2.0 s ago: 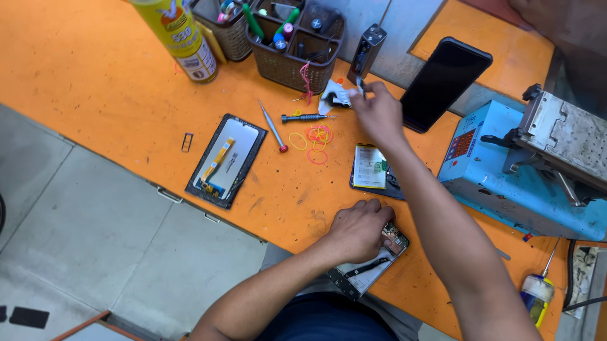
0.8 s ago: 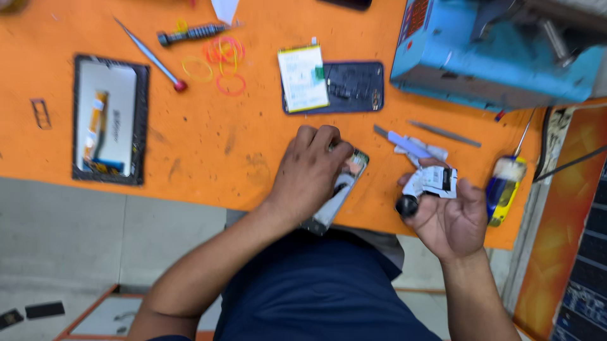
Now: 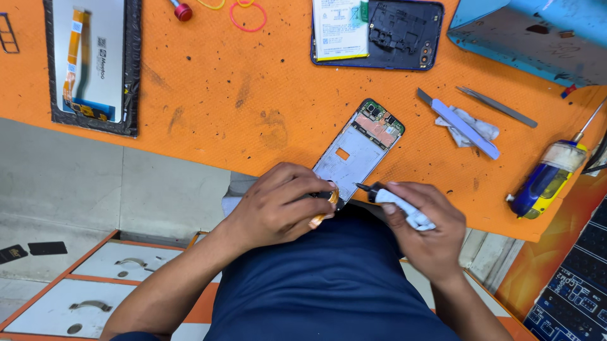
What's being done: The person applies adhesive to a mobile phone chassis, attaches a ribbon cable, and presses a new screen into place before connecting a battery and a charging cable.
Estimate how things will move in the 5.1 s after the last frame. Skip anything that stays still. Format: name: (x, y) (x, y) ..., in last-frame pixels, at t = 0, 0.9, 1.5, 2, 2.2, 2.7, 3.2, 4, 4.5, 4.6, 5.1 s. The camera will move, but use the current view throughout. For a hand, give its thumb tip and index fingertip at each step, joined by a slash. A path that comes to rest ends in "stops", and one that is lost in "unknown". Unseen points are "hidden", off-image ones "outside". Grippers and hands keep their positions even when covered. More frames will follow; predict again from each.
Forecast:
black and white glue tube: (398, 205) (352, 208) (374, 200) (384, 192) (388, 182) (386, 182) (382, 191) (355, 205) (387, 187) (407, 178) (449, 84)
open phone chassis: (358, 153) (349, 165) (348, 164) (346, 167) (345, 167) (345, 168) (346, 168) stops
left hand: (325, 215)/(328, 207) (315, 223)/(309, 216) (315, 223)/(310, 214) (315, 223)/(312, 214) (315, 223)/(313, 215) (315, 224)/(312, 215) (315, 223)/(309, 216) (299, 220)/(296, 221) (303, 222)/(299, 220) (307, 224)/(302, 217) (314, 215)/(309, 209)
right hand: (387, 203)/(394, 182) (357, 206)/(351, 189) (374, 198)/(369, 181) (383, 190)/(383, 171) (387, 184)/(388, 167) (387, 182)/(388, 164) (375, 193)/(374, 178) (350, 202)/(349, 184) (379, 187)/(381, 173) (398, 174)/(407, 162) (402, 180)/(413, 170)

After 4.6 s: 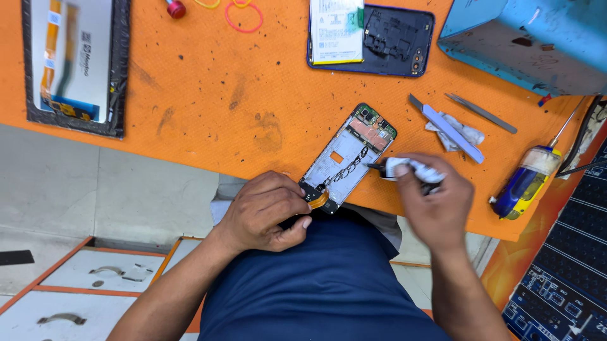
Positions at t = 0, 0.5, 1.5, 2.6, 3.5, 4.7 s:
black and white glue tube: (410, 170) (453, 76) stops
open phone chassis: (349, 158) (351, 159) (353, 176) (343, 185) stops
left hand: (307, 217)/(303, 210) (314, 208)/(310, 202) (320, 194)/(313, 169) (345, 159)/(344, 153) (347, 160)/(344, 153) (351, 165)/(346, 152)
right hand: (399, 166)/(409, 153) (403, 172)/(416, 162) (367, 212)/(379, 173) (358, 173)/(372, 138) (359, 174)/(362, 166) (358, 167)/(371, 135)

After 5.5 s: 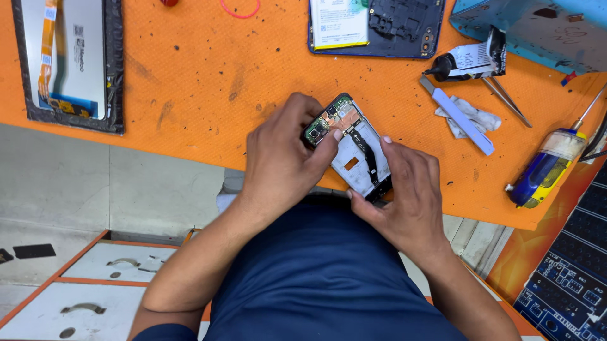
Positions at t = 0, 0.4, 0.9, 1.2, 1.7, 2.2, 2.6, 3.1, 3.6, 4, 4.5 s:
open phone chassis: (353, 149) (355, 152) (359, 151) (358, 152) (356, 153) (358, 153) (351, 150) (352, 149) (339, 191) (350, 178) (353, 154)
left hand: (333, 130)/(315, 111) (332, 131)/(333, 109) (346, 128)/(337, 120) (345, 126)/(336, 119) (342, 124)/(333, 117) (336, 124)/(334, 117) (336, 124)/(336, 111) (308, 140)/(282, 105) (341, 167)/(343, 163) (354, 169)/(323, 125) (344, 179)/(354, 129)
right hand: (355, 195)/(387, 138) (345, 198)/(361, 146) (346, 204)/(361, 153) (354, 214)/(369, 170) (357, 220)/(369, 180) (353, 211)/(366, 164) (342, 186)/(354, 138) (352, 198)/(389, 134) (365, 158)/(380, 104) (374, 144)/(403, 109) (454, 130)/(469, 107)

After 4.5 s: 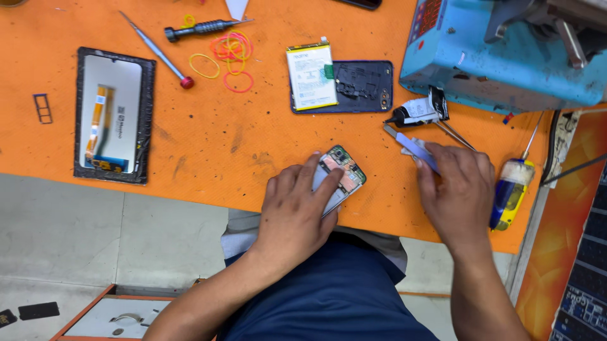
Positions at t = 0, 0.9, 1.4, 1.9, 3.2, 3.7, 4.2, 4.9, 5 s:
open phone chassis: (332, 185) (267, 202) stops
phone screen with orange flex cable: (111, 115) (111, 115) (94, 94) (96, 93) (336, 161) (331, 169) (345, 189) (368, 195) (395, 219)
lavender utility knife: (415, 150) (369, 96) (332, 11) stops
small blue film strip: hidden hidden hidden hidden hidden (341, 245) (352, 250) (346, 268) (346, 283)
left hand: (333, 210)/(336, 168) (202, 150)/(154, 120) (133, 145)/(55, 123) (131, 151)/(64, 124) (347, 204)/(344, 208) (344, 211)/(352, 200) (353, 213)/(354, 197) (351, 226)/(358, 194) (359, 246)/(370, 215)
right hand: (417, 165)/(425, 146) (383, 115)/(383, 95) (373, 182)/(380, 159) (388, 194)/(399, 173) (384, 189)/(412, 140) (359, 203)/(370, 163) (361, 200)/(372, 162) (396, 211)/(413, 161) (413, 217)/(434, 168)

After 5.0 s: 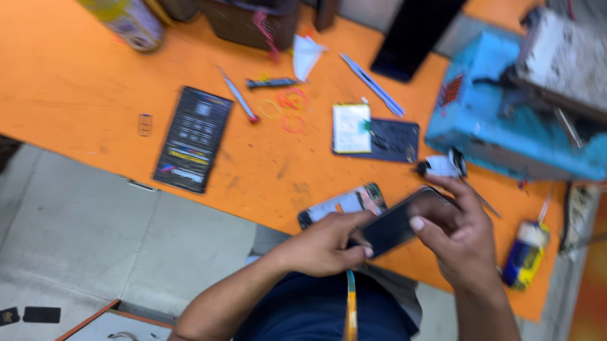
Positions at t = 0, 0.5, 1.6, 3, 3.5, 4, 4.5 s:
phone screen with orange flex cable: (398, 223) (352, 203) (345, 242) (346, 248) (348, 249) (349, 248) (354, 253)
small blue film strip: (351, 281) hidden (363, 180) (369, 183) (374, 182) (373, 177) (387, 184)
left hand: (364, 246)/(375, 218) (339, 184)/(333, 150) (344, 198)/(354, 205) (351, 198)/(355, 206) (355, 197)/(356, 212) (355, 192)/(350, 213) (362, 200)/(370, 213)
right hand: (416, 221)/(435, 177) (365, 230)/(384, 194) (365, 216)/(381, 174) (368, 213)/(375, 193) (373, 217)/(379, 194) (376, 218)/(352, 214) (381, 222)/(367, 203)

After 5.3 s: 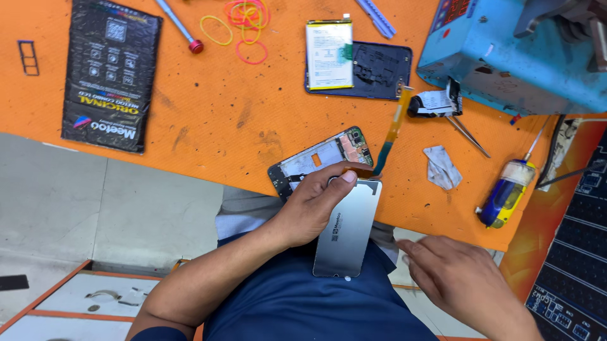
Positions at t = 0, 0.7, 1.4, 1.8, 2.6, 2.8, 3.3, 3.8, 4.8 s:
phone screen with orange flex cable: (347, 227) (344, 231) (372, 280) (397, 283) (354, 226) (362, 227) (352, 228) (355, 225) (358, 225)
small blue film strip: (383, 157) (379, 151) hidden hidden (460, 173) (472, 161) stops
left hand: (352, 174)/(374, 177) (362, 184)/(371, 174) (398, 235)/(402, 227) (405, 271)/(407, 267) (366, 184)/(379, 173) (372, 189)/(386, 159) (364, 207)/(375, 192) stops
right hand: (413, 269)/(402, 247) (377, 181)/(387, 170) (405, 239)/(414, 228) (423, 270)/(425, 262) (424, 234)/(428, 214) (389, 215)/(417, 170) (373, 204)/(382, 189) (373, 207)/(378, 194) (370, 211)/(371, 198)

